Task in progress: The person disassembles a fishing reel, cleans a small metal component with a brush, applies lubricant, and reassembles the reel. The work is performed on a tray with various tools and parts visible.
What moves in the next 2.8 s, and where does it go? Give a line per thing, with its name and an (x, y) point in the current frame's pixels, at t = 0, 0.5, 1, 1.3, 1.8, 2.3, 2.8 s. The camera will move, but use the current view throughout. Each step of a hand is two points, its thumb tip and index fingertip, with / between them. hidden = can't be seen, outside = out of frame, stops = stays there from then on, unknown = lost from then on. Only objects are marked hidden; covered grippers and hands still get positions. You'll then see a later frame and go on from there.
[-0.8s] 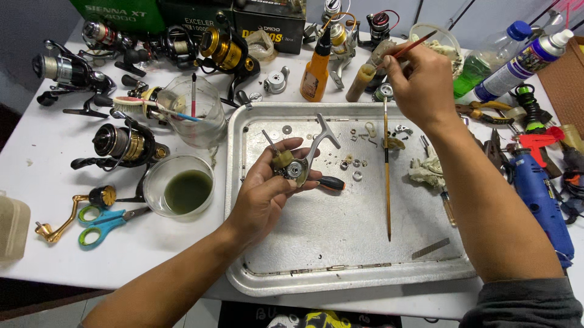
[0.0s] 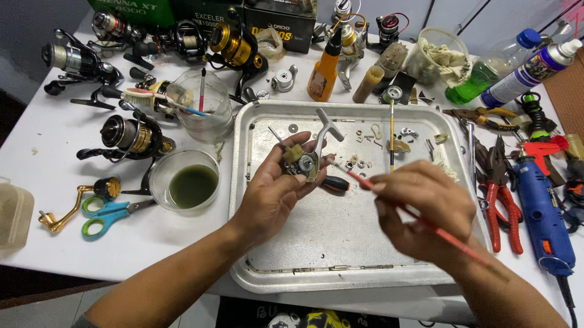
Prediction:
open silver fishing reel body: (308, 161) (307, 160) (310, 166) (318, 174) (317, 175) (284, 146) (255, 132)
red-handled paintbrush: (420, 220) (384, 225) (411, 182) (412, 145) (379, 207) (438, 192) (334, 146)
left hand: (305, 179)/(308, 136) (302, 175)/(309, 137) (305, 179)/(314, 141) (312, 184)/(322, 150) (313, 187)/(322, 151) (280, 161)/(281, 121) (253, 150)/(248, 103)
right hand: (382, 195)/(376, 190) (352, 208)/(352, 198) (370, 178)/(362, 171) (367, 156)/(361, 152) (339, 193)/(330, 192) (410, 166)/(389, 147) (315, 164)/(313, 150)

